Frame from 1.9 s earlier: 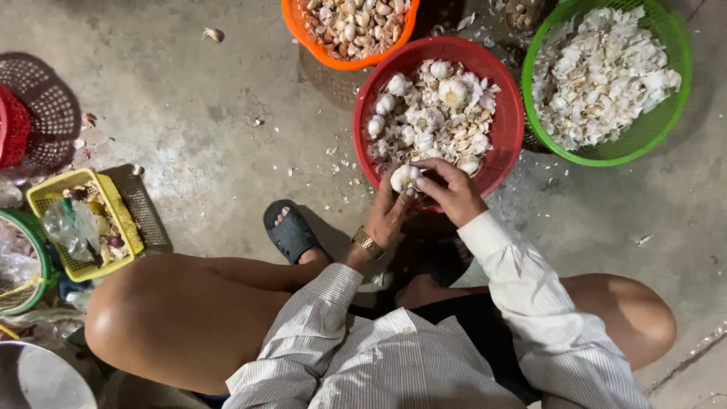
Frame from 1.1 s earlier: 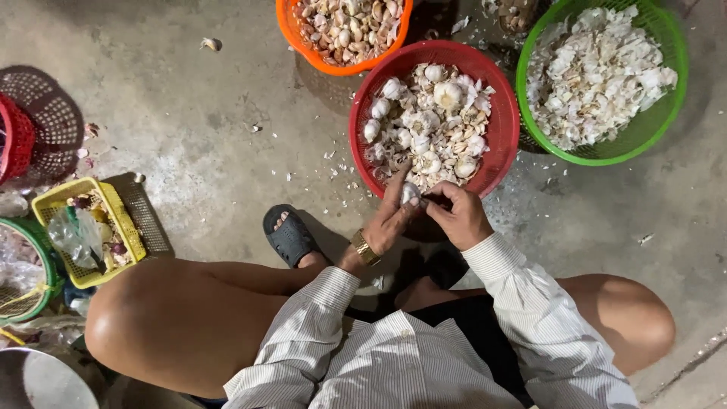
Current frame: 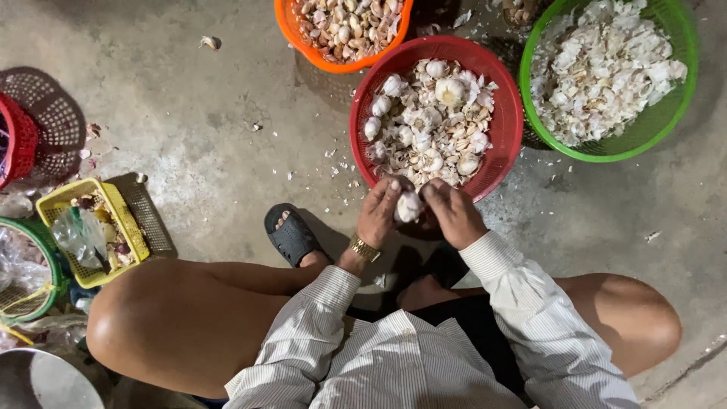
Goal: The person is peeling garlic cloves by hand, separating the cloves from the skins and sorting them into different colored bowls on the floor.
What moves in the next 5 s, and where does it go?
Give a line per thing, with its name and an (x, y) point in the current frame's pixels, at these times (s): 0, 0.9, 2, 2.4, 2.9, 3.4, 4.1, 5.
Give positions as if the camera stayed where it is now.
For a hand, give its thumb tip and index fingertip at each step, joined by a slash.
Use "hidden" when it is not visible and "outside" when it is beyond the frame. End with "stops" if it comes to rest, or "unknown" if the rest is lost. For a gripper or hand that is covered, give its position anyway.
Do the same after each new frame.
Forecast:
left hand: (395, 182)/(410, 188) (420, 207)/(413, 190) (391, 188)/(409, 186) (440, 214)/(418, 189) (434, 217)/(429, 184) (438, 225)/(423, 185) (417, 207)/(411, 194) (428, 205)/(416, 189)
right hand: (429, 188)/(423, 201) (428, 187)/(421, 210) (407, 202)/(427, 218) (467, 142)/(471, 159) (456, 178)/(464, 184) (421, 188)/(437, 210) (534, 107)/(523, 110) unknown

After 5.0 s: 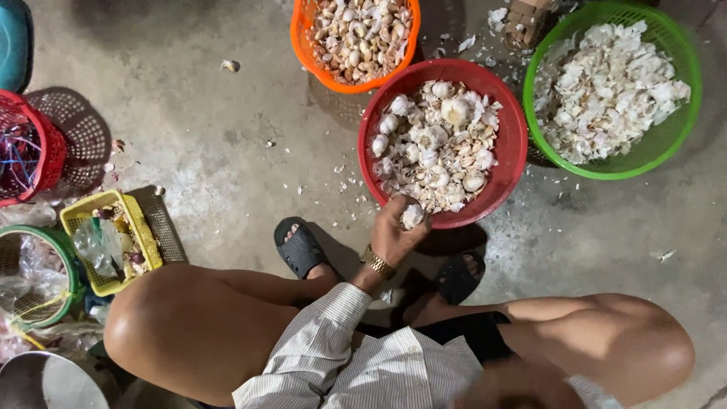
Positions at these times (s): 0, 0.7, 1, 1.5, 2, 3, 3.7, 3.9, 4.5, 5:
white garlic bulb: (412, 216) (421, 224) (427, 223) (420, 211) (424, 223) (388, 217) (403, 226) (400, 221) (416, 225) (409, 220)
left hand: (432, 219)/(420, 204) (439, 237)/(423, 194) (448, 240)/(430, 196) (440, 231)/(431, 192) (435, 241)/(425, 203) (401, 214)/(404, 213) (396, 208)/(402, 211) (386, 202)/(402, 203) (409, 209)/(423, 211) (395, 202)/(417, 202)

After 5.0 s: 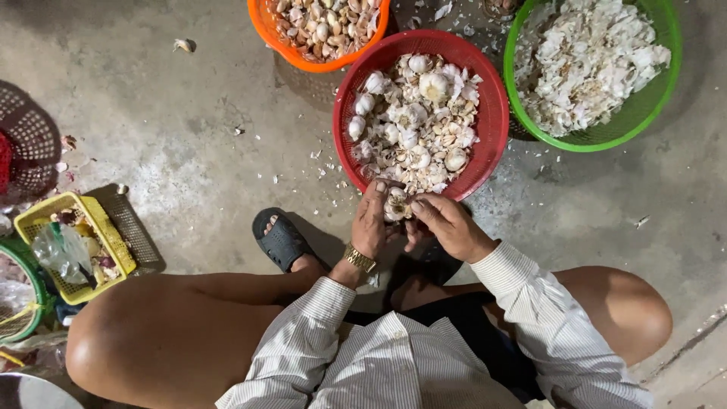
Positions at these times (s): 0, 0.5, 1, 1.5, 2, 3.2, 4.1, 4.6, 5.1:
white garlic bulb: (396, 206) (386, 200) (400, 204) (394, 208) (399, 196) (403, 194) (404, 198) (393, 188) (405, 200)
left hand: (380, 188)/(403, 186) (369, 184)/(388, 182) (389, 194)/(402, 186) (379, 190)/(400, 189) (411, 209)/(401, 175) (418, 206)/(404, 179) (422, 206)/(409, 181) (399, 197)/(395, 165) (423, 211)/(411, 176)
right hand: (410, 206)/(405, 226) (411, 210)/(403, 203) (405, 203)/(402, 210) (408, 206)/(409, 218) (580, 104)/(605, 83) (409, 195)/(420, 195) (414, 186)/(415, 190) (434, 173)/(422, 173) (409, 194)/(411, 194)

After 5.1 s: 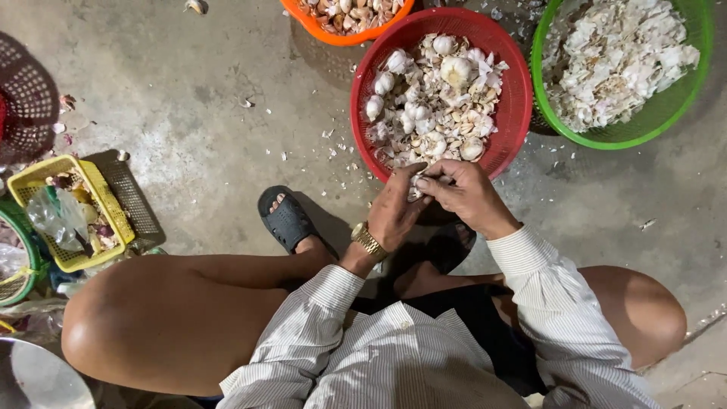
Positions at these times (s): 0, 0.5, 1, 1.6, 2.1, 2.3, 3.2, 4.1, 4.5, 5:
white garlic bulb: (416, 186) (403, 180) (395, 174) (395, 177) (400, 184) (406, 184) (415, 194) (400, 180) (406, 183) (416, 191)
handful of garlic cloves: (453, 184) (456, 187) (463, 173) (455, 159) (459, 162) (456, 154) hidden hidden hidden hidden
left hand: (433, 199)/(424, 163) (413, 187)/(409, 160) (405, 178)/(400, 153) (397, 171)/(401, 164) (396, 172)/(401, 165) (395, 173)/(404, 166) (410, 178)/(422, 177) (381, 168)/(397, 162) (391, 174)/(394, 161) (407, 175)/(424, 164)
right hand: (421, 180)/(422, 181) (444, 165)/(432, 161) (456, 153)/(446, 137) (478, 130)/(445, 121) (457, 144)/(441, 128) (464, 132)/(446, 130) (422, 183)/(418, 191) (442, 177)/(432, 141) (425, 177)/(422, 162) (430, 170)/(424, 183)

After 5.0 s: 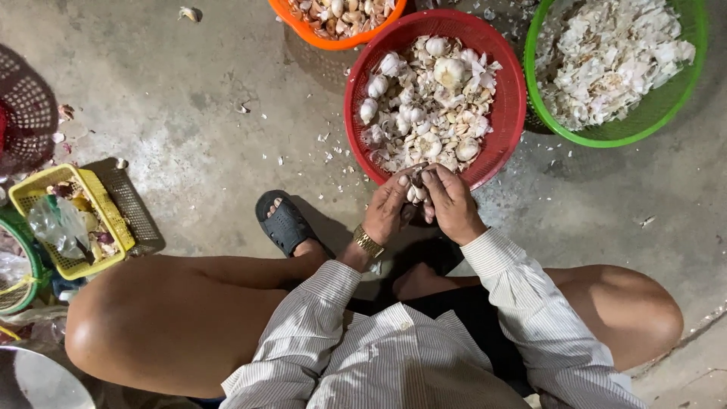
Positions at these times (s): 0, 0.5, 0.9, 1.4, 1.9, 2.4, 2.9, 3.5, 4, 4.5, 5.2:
white garlic bulb: (416, 191) (410, 182) (407, 187) (397, 182) (404, 186) (414, 190) (412, 193) (412, 181) (405, 166) (421, 175) (425, 174)
left hand: (407, 175)/(423, 164) (398, 173)/(410, 156) (393, 165)/(410, 179) (385, 168)/(396, 173) (391, 170)/(411, 168) (405, 180)/(422, 160) (404, 188)/(418, 168) (397, 172)/(406, 181) (398, 158)/(408, 175) (409, 161)/(414, 181) (424, 173)/(431, 171)
right hand: (429, 171)/(424, 183) (409, 184)/(419, 171) (427, 174)/(417, 181) (426, 180)/(421, 163) (417, 179)/(416, 185) (435, 168)/(426, 180) (418, 176)/(413, 188) (460, 144)/(456, 156) (439, 76)/(438, 82) (431, 166)/(426, 182) (434, 168)/(430, 179)

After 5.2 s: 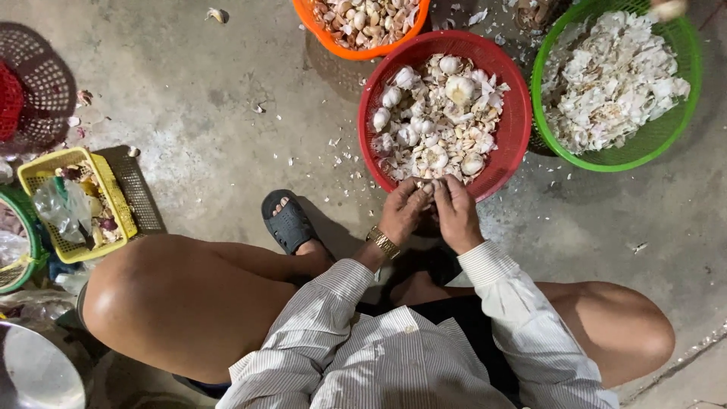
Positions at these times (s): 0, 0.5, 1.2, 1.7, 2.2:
left hand: (427, 188)/(433, 187) (423, 184)/(427, 181) (435, 182)/(433, 183) (419, 173)/(418, 172) (424, 176)/(425, 168)
right hand: (437, 184)/(432, 194) (452, 178)/(444, 194) (462, 169)/(453, 185) (456, 177)/(455, 165) (476, 167)/(476, 171)

